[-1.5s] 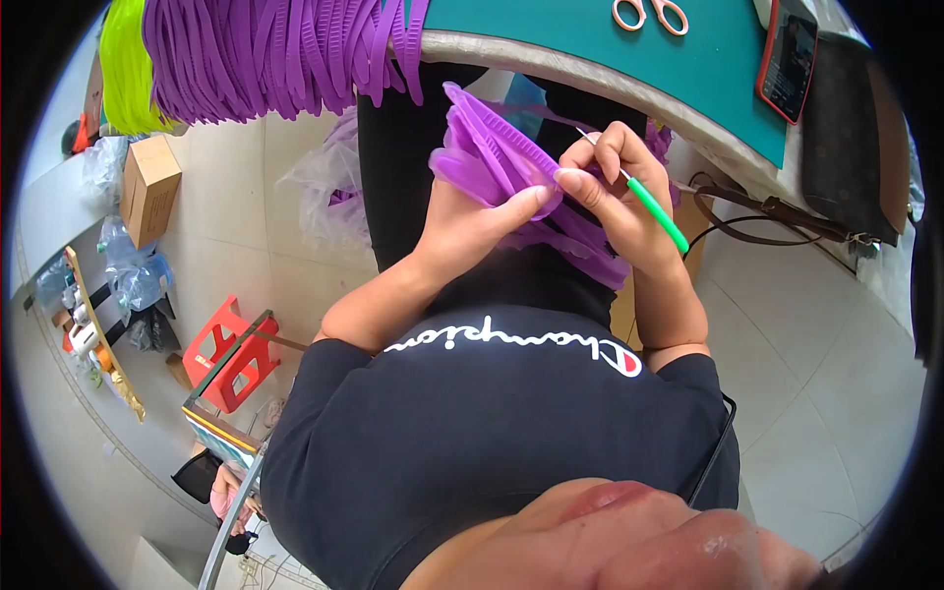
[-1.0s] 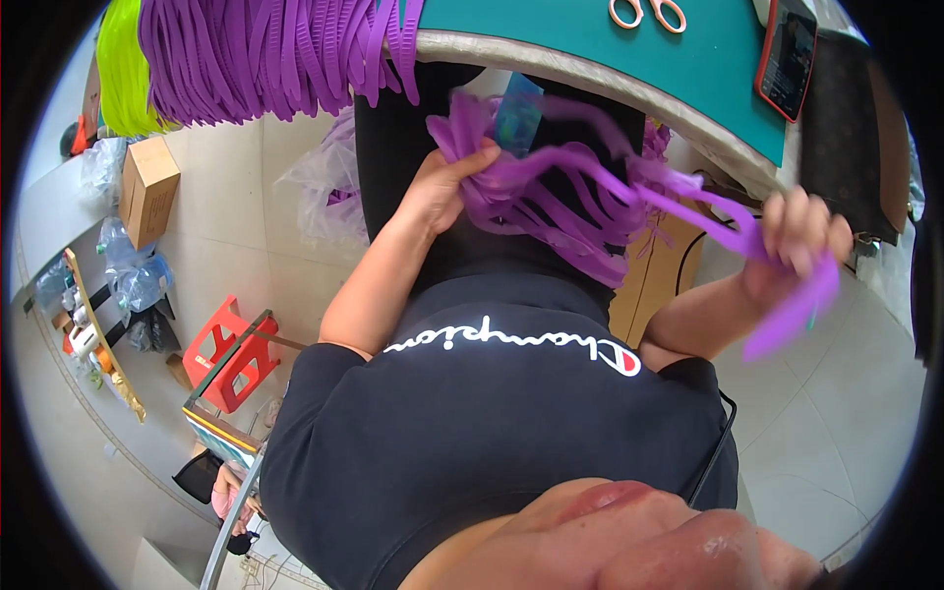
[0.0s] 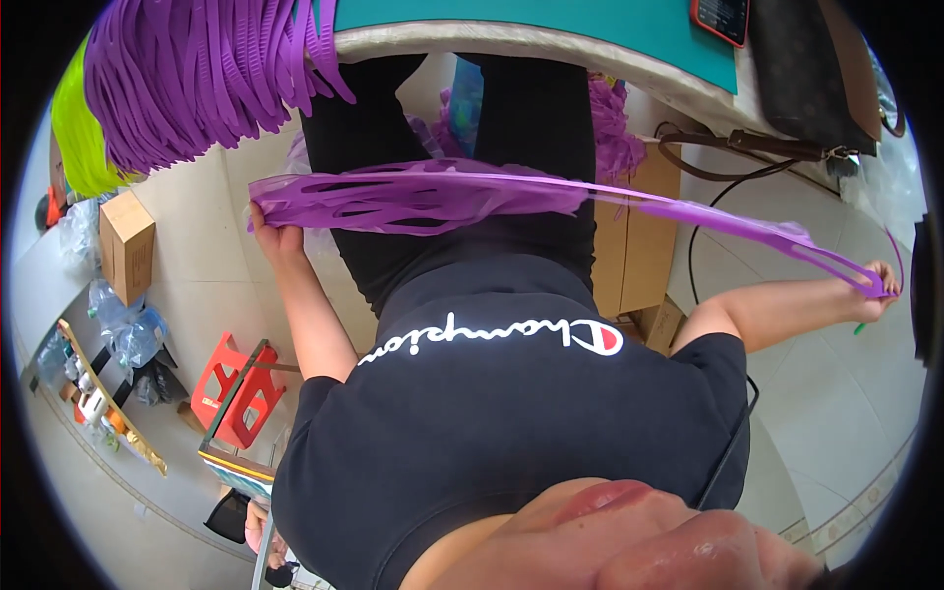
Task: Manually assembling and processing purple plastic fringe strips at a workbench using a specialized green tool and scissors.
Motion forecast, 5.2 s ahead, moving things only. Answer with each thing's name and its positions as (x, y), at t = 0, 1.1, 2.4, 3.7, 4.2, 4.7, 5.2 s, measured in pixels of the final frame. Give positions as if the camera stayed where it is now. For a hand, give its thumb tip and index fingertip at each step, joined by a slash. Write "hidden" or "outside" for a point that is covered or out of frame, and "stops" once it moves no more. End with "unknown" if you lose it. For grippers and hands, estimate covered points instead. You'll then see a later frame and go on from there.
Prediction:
bunch of purple plastic strips: (406, 199) (401, 163) (414, 242) (403, 171) (394, 182) (363, 194) (391, 173)
green-handled pick tool: (860, 324) (572, 163) (823, 138) (575, 159) (581, 177) (587, 197) (593, 218)
left hand: (250, 202)/(259, 187) (437, 157)/(430, 135) (406, 306)/(420, 267) (428, 160)/(419, 146) (377, 159)/(363, 152) (291, 196)/(294, 182) (420, 198)/(409, 139)
right hand: (898, 299)/(895, 295) (504, 153)/(494, 153) (792, 53)/(790, 55) (504, 140)/(496, 141) (701, 290)/(715, 249) (857, 232)/(848, 238) (554, 193)/(529, 163)

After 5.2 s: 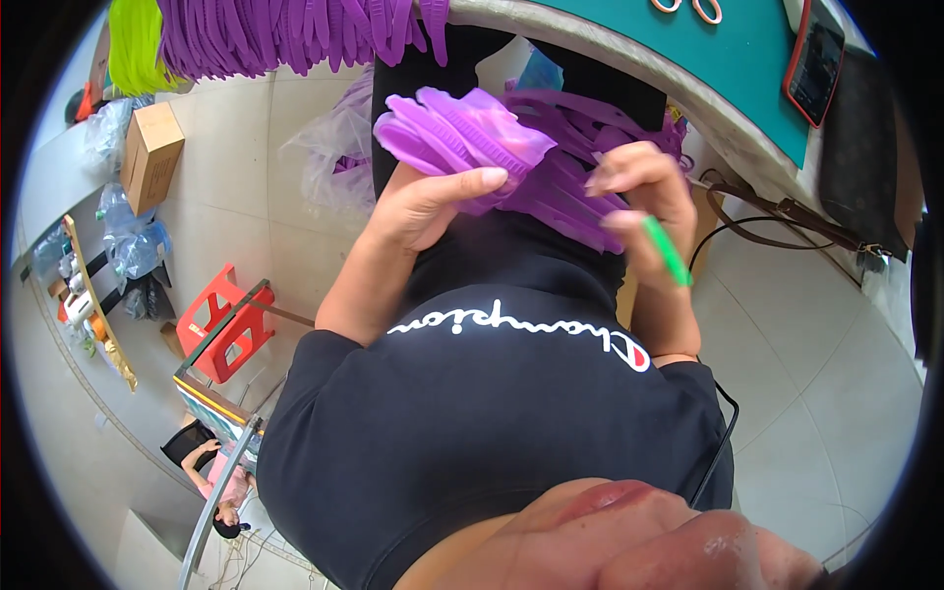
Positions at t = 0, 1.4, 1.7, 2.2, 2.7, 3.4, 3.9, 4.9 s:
bunch of purple plastic strips: (472, 143) (499, 219) (481, 177) (472, 140) (473, 140) (486, 147) (436, 163) (477, 143)
green-handled pick tool: (664, 248) (798, 192) (777, 126) (592, 249) (592, 248) (641, 216) (845, 342) (611, 174)
left hand: (499, 177)/(497, 115) (484, 282)/(500, 243) (505, 232)/(509, 210) (513, 139)/(509, 125) (515, 135)/(513, 125) (506, 157)/(501, 131) (359, 127)/(361, 116) (486, 123)/(506, 113)
right hand: (638, 213)/(616, 176) (772, 117)/(764, 104) (752, 107)/(732, 92) (539, 191)/(540, 180) (542, 186)/(543, 175) (566, 198)/(605, 193) (856, 381)/(849, 373) (566, 161)/(556, 145)

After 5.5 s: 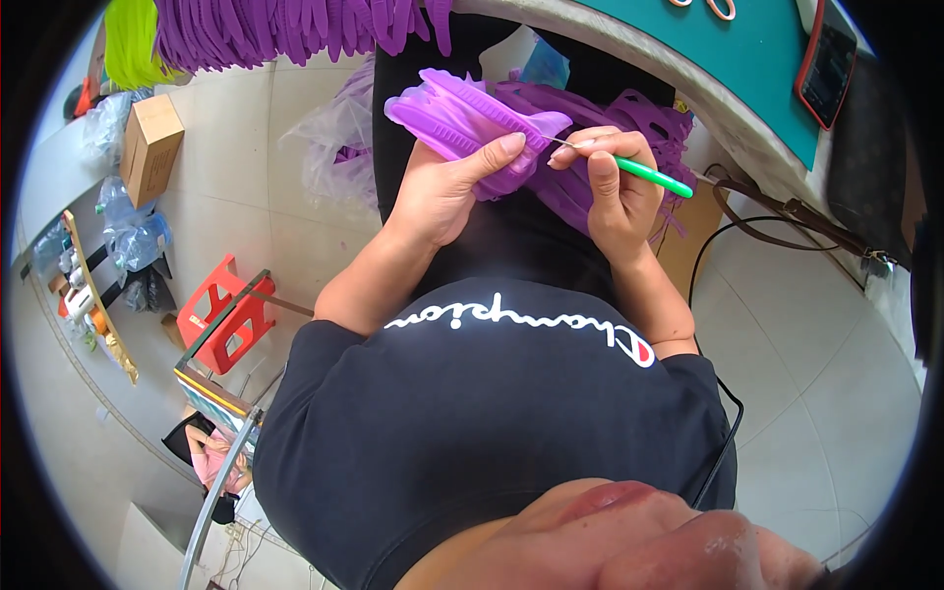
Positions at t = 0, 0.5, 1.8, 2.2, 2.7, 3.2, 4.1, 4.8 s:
bunch of purple plastic strips: (475, 130) (485, 227) (470, 131) (468, 154) (445, 144) (494, 132) (488, 120) (480, 147)
green-handled pick tool: (646, 173) (841, 205) (666, 184) (743, 241) (713, 227) (679, 214) (628, 199) (700, 224)
left hand: (518, 135)/(508, 106) (455, 285)/(478, 248) (495, 122)/(494, 115) (444, 121)/(439, 105) (327, 126)/(336, 118) (502, 163)/(508, 113) (524, 151)/(518, 112) (519, 159)/(516, 155)
right hand: (595, 158)/(582, 149) (826, 129)/(813, 113) (599, 151)/(603, 152) (701, 279)/(727, 253) (862, 284)/(856, 289) (634, 187)/(607, 139) (592, 143)/(585, 140) (643, 167)/(639, 149)

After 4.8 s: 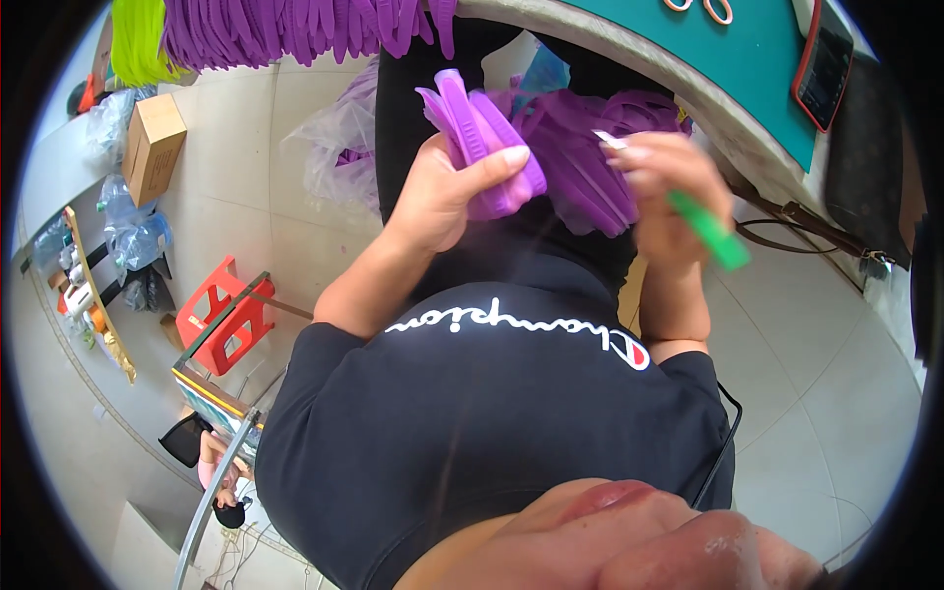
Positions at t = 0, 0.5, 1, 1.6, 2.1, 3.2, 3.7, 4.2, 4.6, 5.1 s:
bunch of purple plastic strips: (484, 147) (482, 134) (482, 137) (470, 140) (497, 148) (505, 129) (493, 117) (487, 121) (535, 214) (502, 136)
green-handled pick tool: (701, 224) (608, 248) (600, 248) (687, 163) (698, 220) (693, 207) (669, 168) (665, 182) (804, 192) (678, 205)
left hand: (522, 160)/(519, 156) (520, 124)/(521, 126) (519, 132)/(519, 136) (486, 114)/(485, 115) (488, 144)/(474, 113) (550, 169)/(542, 101) (552, 145)/(543, 107) (544, 141)/(534, 108) (512, 261)/(518, 228) (542, 160)/(541, 150)
right hand: (644, 168)/(640, 151) (552, 188)/(556, 173) (552, 192)/(555, 178) (619, 138)/(607, 139) (626, 225)/(670, 214) (634, 174)/(605, 158) (621, 144)/(594, 143) (611, 151)/(590, 149) (777, 115)/(762, 102) (598, 160)/(593, 152)

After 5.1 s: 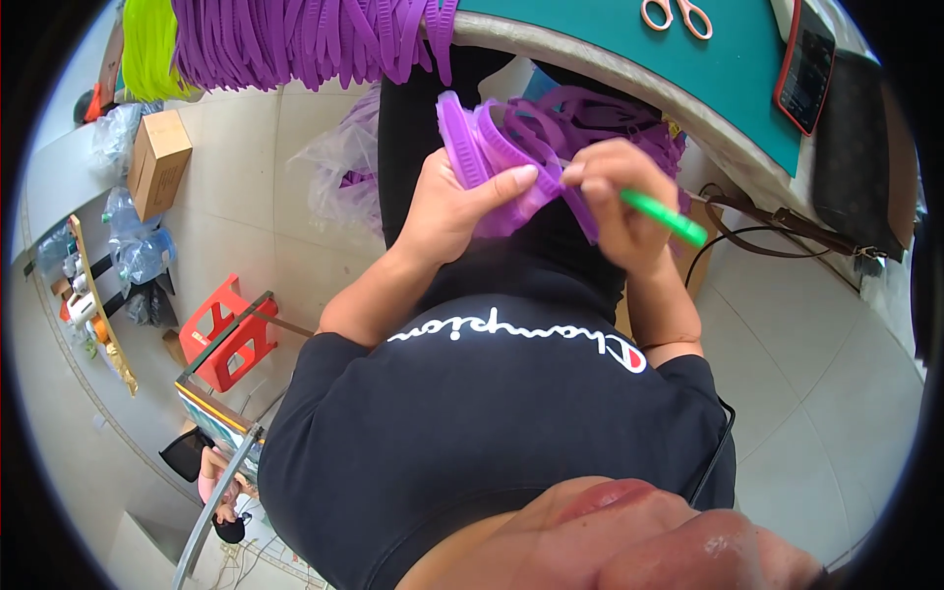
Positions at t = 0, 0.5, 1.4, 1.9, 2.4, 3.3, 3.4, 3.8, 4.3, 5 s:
bunch of purple plastic strips: (494, 159) (490, 155) (478, 183) (457, 160) (493, 174) (489, 157) (490, 157) (521, 234) (508, 158) (492, 147)
green-handled pick tool: (659, 215) (608, 252) hidden hidden (662, 239) (651, 214) (649, 217) (803, 186) (655, 249) (589, 239)
left hand: (532, 180)/(532, 171) (524, 151)/(524, 150) (432, 143)/(431, 129) (358, 145)/(369, 139) (511, 191)/(532, 153) (538, 185)/(529, 132) (538, 185)/(529, 133) (477, 304)/(507, 269) (537, 168)/(529, 153) (523, 149)/(515, 144)
right hand: (583, 178)/(579, 171) (548, 201)/(551, 186) (746, 332)/(755, 307) (841, 280)/(847, 282) (601, 204)/(569, 155) (579, 193)/(575, 181) (570, 191)/(572, 181) (767, 115)/(765, 114) (586, 188)/(586, 172) (553, 189)/(554, 176)

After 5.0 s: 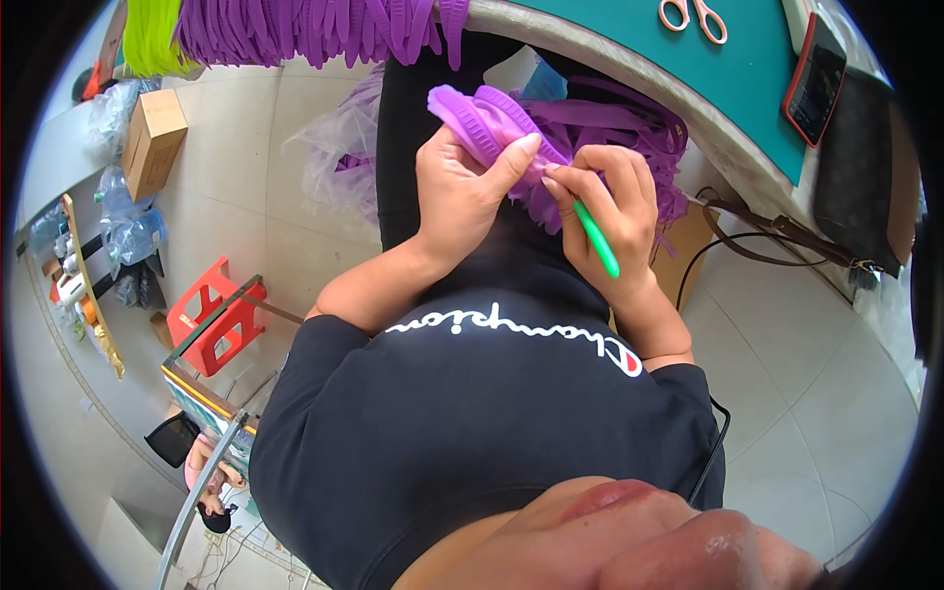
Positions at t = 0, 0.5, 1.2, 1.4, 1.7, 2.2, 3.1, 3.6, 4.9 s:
bunch of purple plastic strips: (499, 136) (525, 147) (492, 160) (454, 180) (518, 165) (533, 136) (496, 221) (530, 160) (561, 186)
green-handled pick tool: (593, 235) (657, 233) (782, 275) (805, 285) (704, 267) (656, 242) (847, 260) (616, 287) (691, 258)
left hand: (531, 139)/(522, 133) (514, 148)/(502, 129) (346, 131)/(350, 120) (411, 180)/(421, 182) (524, 197)/(545, 153) (554, 173)/(550, 107) (427, 247)/(443, 228) (522, 155)/(515, 153) (497, 148)/(489, 132)
right hand: (558, 181)/(560, 168) (587, 210)/(629, 211) (865, 345)/(860, 345) (787, 227)/(792, 228) (696, 220)/(640, 163) (620, 190)/(583, 217) (863, 204)/(827, 195) (563, 244)/(570, 228) (627, 227)/(667, 229)

